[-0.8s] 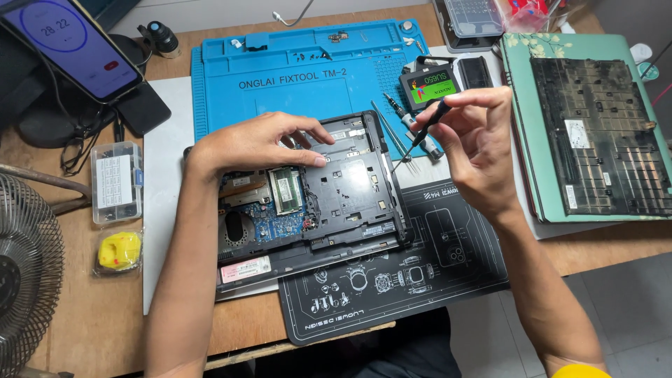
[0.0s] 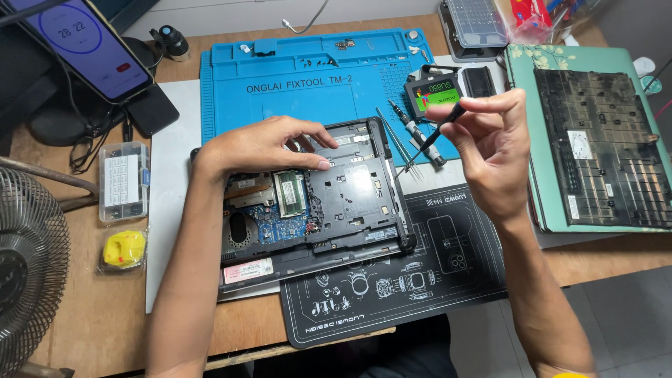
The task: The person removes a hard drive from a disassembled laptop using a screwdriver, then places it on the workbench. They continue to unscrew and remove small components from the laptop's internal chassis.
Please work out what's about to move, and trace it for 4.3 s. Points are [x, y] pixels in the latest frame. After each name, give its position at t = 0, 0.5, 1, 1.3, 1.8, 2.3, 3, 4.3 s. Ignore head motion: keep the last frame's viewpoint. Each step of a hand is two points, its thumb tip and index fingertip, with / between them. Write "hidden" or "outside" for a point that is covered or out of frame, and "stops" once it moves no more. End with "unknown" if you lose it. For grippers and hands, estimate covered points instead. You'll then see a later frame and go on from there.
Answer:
black screwdriver with blue cap: [436, 134] [435, 135] [510, 102] [515, 100] [498, 113] [476, 118] [478, 114] [447, 53]
left hand: [326, 166]/[337, 150] [332, 168]/[336, 153] [330, 169]/[334, 152] [330, 166]/[333, 154] [328, 165]/[333, 152] [324, 164]/[330, 152] [313, 151]/[325, 101] [412, 75]/[407, 68]
right hand: [446, 123]/[468, 110] [433, 125]/[465, 102] [514, 95]/[525, 77] [520, 97]/[514, 85] [483, 116]/[478, 119] [458, 119]/[452, 133] [467, 117]/[461, 106] [427, 76]/[447, 84]

